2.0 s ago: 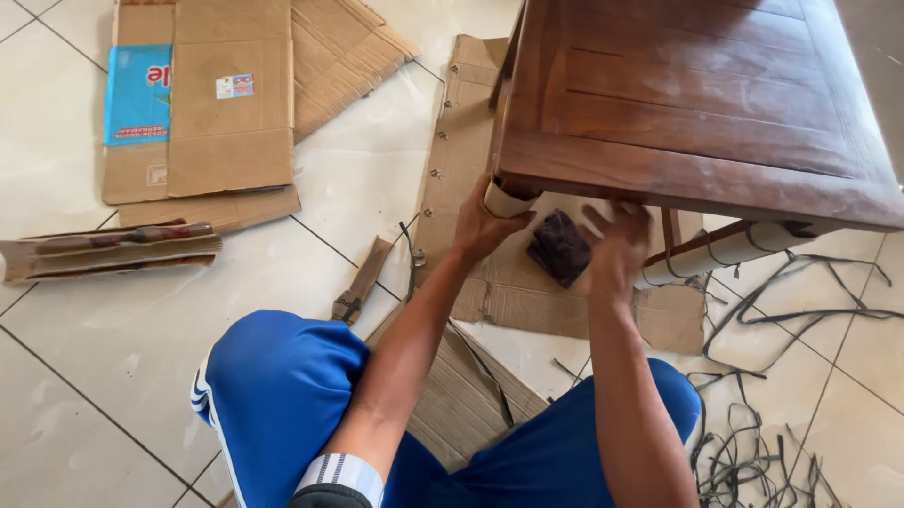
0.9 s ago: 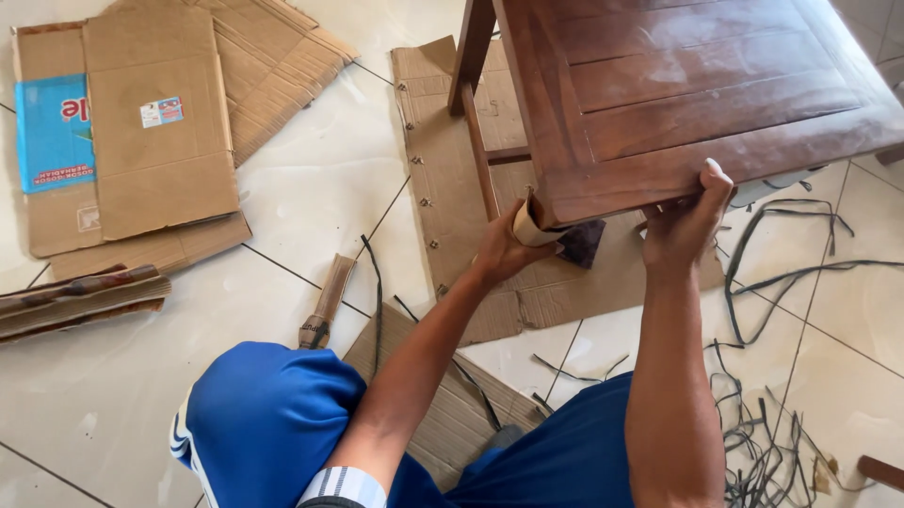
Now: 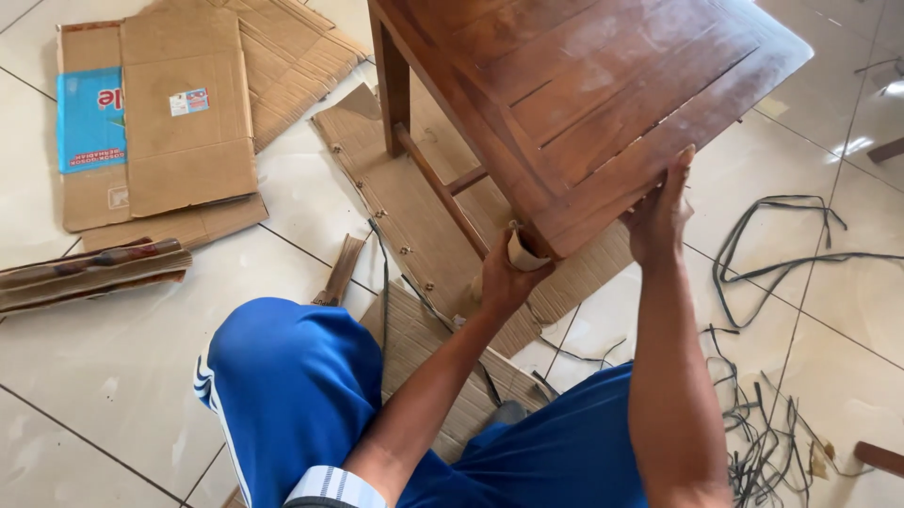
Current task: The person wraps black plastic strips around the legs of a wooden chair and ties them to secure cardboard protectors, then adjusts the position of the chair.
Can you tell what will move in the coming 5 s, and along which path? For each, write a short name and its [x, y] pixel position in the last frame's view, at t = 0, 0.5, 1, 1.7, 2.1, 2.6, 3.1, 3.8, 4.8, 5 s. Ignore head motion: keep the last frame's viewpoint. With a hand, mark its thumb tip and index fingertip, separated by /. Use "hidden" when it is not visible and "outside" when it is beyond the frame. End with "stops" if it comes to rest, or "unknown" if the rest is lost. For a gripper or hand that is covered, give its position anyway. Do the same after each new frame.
folded cardboard leg protector: [523, 255] [522, 251] [519, 247] [521, 254] [523, 254] [523, 266] [509, 283] stops
black plastic strip: [386, 289] [386, 289] [386, 289] [386, 289] [386, 289] [386, 289] [386, 289] [375, 310] [429, 300] [442, 296]
black plastic strip: [459, 336] [459, 336] [459, 336] [459, 336] [459, 336] [459, 336] [459, 336] [446, 359] [454, 343] [451, 328]
left hand: [559, 265]/[528, 233] [562, 259]/[518, 217] [535, 263]/[507, 212] [538, 266]/[517, 214] [537, 263]/[519, 214] [527, 296]/[498, 221] [466, 324]/[450, 278] [407, 335]/[392, 311] [429, 315]/[430, 313] [444, 326]/[442, 316]
right hand: [690, 154]/[648, 154] [517, 284]/[555, 241] [510, 252]/[543, 238] [497, 246]/[539, 224] [504, 245]/[541, 228] [494, 261]/[538, 237] [482, 292]/[537, 259] [467, 364]/[481, 353] [462, 362]/[469, 355] [462, 358]/[470, 358]

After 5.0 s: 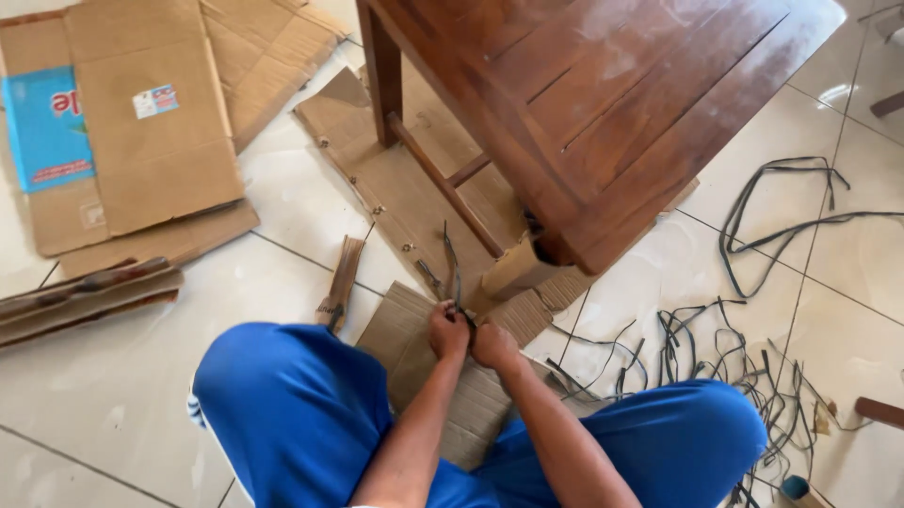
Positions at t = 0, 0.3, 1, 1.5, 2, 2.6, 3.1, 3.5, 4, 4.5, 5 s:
folded cardboard leg protector: [516, 271] [516, 271] [516, 271] [516, 271] [516, 271] [516, 271] [516, 271] [516, 271] [516, 271] [555, 248] [556, 247]
black plastic strip: [456, 286] [463, 290] [503, 374] [513, 388] [514, 386] [531, 372] [549, 381] [540, 428] stops
black plastic strip: [469, 319] [474, 319] [540, 398] [507, 436] stops
thin black plastic strip: hidden hidden hidden hidden [623, 367] [701, 357] [775, 346] [704, 349] [730, 340] [607, 264] [587, 258]
left hand: [456, 312]/[454, 302] [460, 325]/[458, 315] [503, 395]/[504, 395] [495, 427]/[498, 422] [491, 400]/[502, 388] [524, 382]/[536, 370] [553, 367]/[565, 354] [648, 388]/[648, 336] [570, 353]/[576, 351] [582, 271]/[547, 208] [582, 262]/[551, 202]
right hand: [477, 343]/[484, 342] [477, 350]/[478, 342] [511, 405]/[516, 404] [607, 396]/[613, 386] [603, 384]/[610, 365] [702, 356]/[713, 356] [811, 354]/[808, 354] [752, 335]/[758, 338] [893, 258]/[886, 268] [615, 262]/[610, 251] [540, 269]/[572, 218]

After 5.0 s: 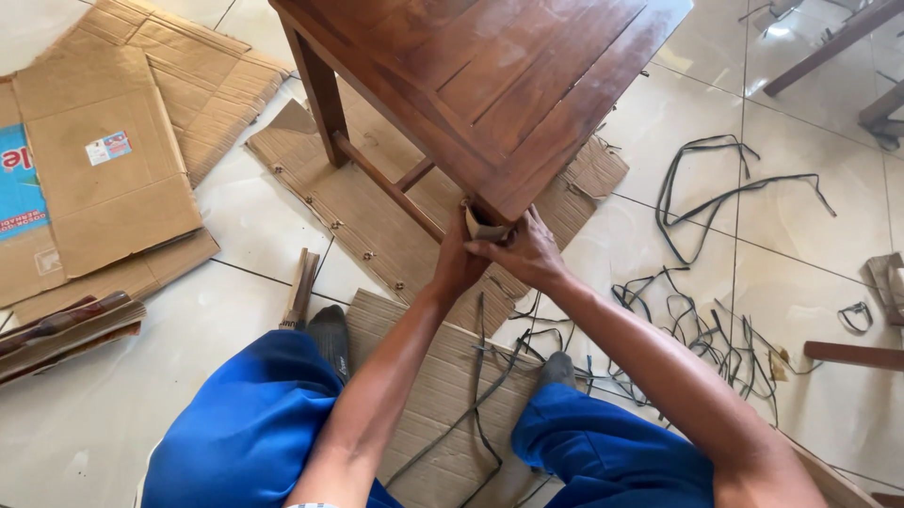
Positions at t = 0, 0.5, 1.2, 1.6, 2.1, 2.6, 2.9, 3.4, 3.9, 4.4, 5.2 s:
folded cardboard leg protector: [484, 233] [477, 228] [476, 250] stops
thin black plastic strip: [508, 237] [486, 235] [467, 217] [474, 237] [484, 238] [492, 236] [493, 234] [486, 250] [481, 250] [480, 242] [479, 231]
left hand: [507, 242]/[473, 192] [509, 250]/[468, 178] [463, 213]/[462, 220] [471, 252]/[475, 263] [482, 260]/[482, 267] [488, 260]/[486, 265] [490, 262]/[492, 267] [489, 266]/[493, 273] [497, 268]/[496, 277] [477, 252]/[484, 254] [456, 225]/[467, 236]
right hand: [466, 249]/[494, 205] [461, 233]/[484, 216] [468, 233]/[482, 208] [467, 235]/[484, 214] [479, 241]/[505, 225] [497, 234]/[512, 229] [495, 235]/[512, 231] [491, 241]/[491, 240] [483, 244]/[479, 245] [481, 244]/[482, 246] [496, 243]/[495, 237]

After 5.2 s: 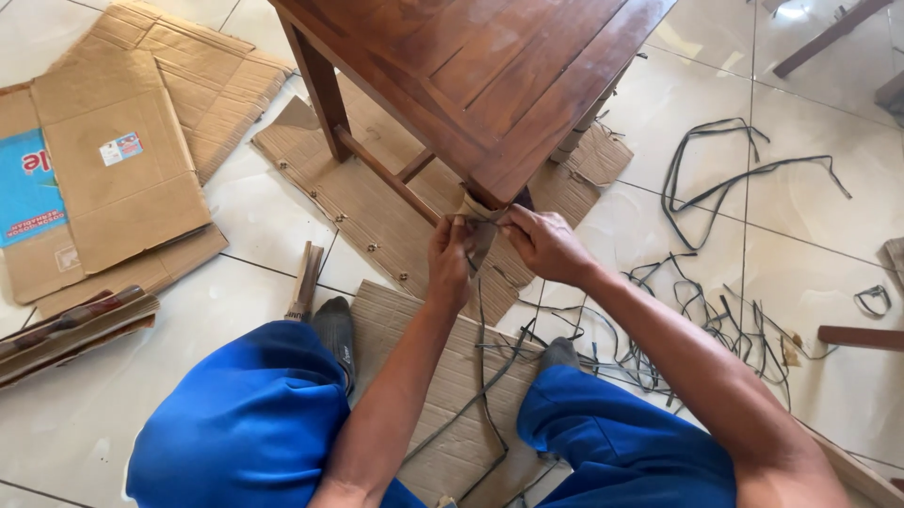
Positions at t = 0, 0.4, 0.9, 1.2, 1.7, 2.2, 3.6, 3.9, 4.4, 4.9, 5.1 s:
thin black plastic strip: [483, 220] [487, 222] [488, 226] [491, 231] [491, 231] [489, 235] [485, 238] [487, 233] [490, 226] [495, 216] [497, 214]
left hand: [460, 215]/[471, 225] [479, 245]/[486, 252] [477, 227]/[481, 235] [487, 231]/[489, 240] [485, 233]/[486, 239] [493, 242]/[491, 254] [491, 248]/[483, 242] [474, 242]/[472, 242] [467, 231]/[468, 228] [464, 217]/[467, 216] [469, 221]/[475, 218]
right hand: [501, 232]/[500, 226] [513, 238]/[501, 223] [525, 255]/[499, 236] [527, 257]/[506, 240] [497, 254]/[497, 236] [506, 244]/[497, 237] [494, 246]/[497, 241] [504, 240]/[502, 226] [517, 234]/[514, 227] [521, 225]/[512, 216] [521, 219]/[514, 209]

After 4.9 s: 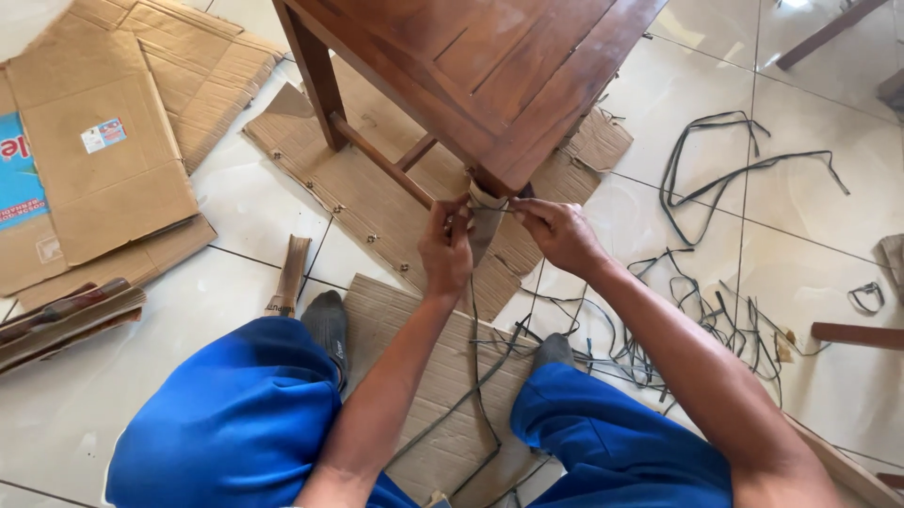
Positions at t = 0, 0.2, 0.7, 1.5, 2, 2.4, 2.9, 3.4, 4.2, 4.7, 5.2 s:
left hand: [460, 208]/[463, 207] [464, 213]/[471, 210] [479, 221]/[487, 221] [470, 214]/[483, 199] [495, 203]/[499, 204] [496, 206]/[503, 200] [492, 202]/[500, 202] [495, 205]/[497, 197] [489, 201]/[489, 199] stops
right hand: [518, 217]/[509, 208] [518, 211]/[511, 201] [513, 206]/[510, 206] [492, 213]/[489, 209] [509, 218]/[507, 214] [509, 212]/[515, 210] [497, 217]/[498, 209] [500, 215]/[501, 208] [501, 220]/[502, 216] [500, 235]/[500, 232] [494, 244]/[488, 246]

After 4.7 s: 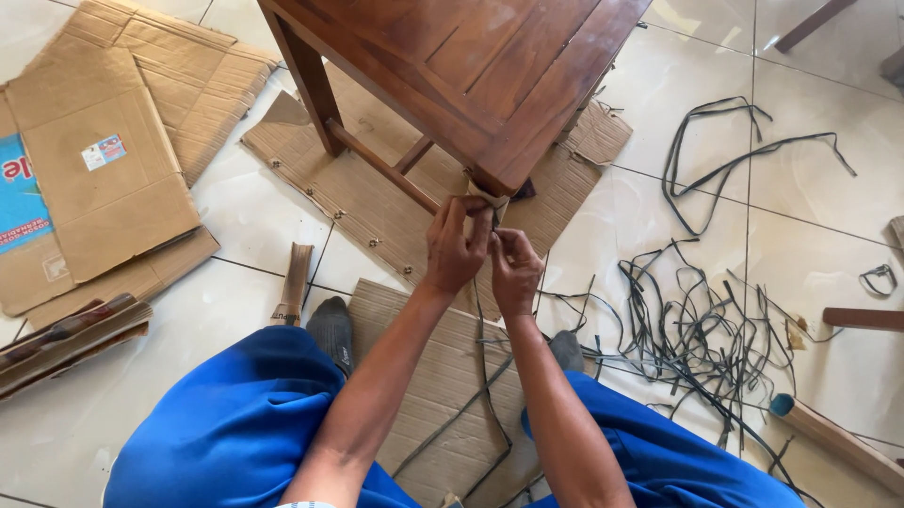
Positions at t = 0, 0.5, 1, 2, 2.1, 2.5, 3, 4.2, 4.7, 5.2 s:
wooden chair: [459, 61] [459, 61] [459, 61] [453, 84] [456, 88] [457, 93] [448, 81] stops
folded cardboard leg protector: [490, 212] [490, 212] [481, 215] [459, 230] [456, 233] [457, 228] stops
thin black plastic strip: [494, 219] [488, 220] [490, 212] [460, 221] stops
thin black plastic strip: hidden hidden hidden hidden hidden [521, 334] [519, 325] [555, 284] [494, 268] [540, 171]
left hand: [491, 208]/[486, 206] [486, 206]/[482, 208] [503, 232]/[462, 184] [489, 247]/[470, 203] [481, 248]/[467, 215] [482, 241]/[454, 189] [469, 317]/[457, 305] [528, 295]/[523, 283] [454, 250]/[466, 248] [412, 184]/[412, 176]
right hand: [495, 237]/[494, 234] [489, 246]/[483, 249] [488, 260]/[487, 247] [458, 259]/[476, 242] [459, 259]/[473, 239] [467, 283]/[477, 255] [556, 322]/[562, 314] [583, 263]/[588, 253] [514, 278]/[513, 280] [560, 178]/[569, 182]

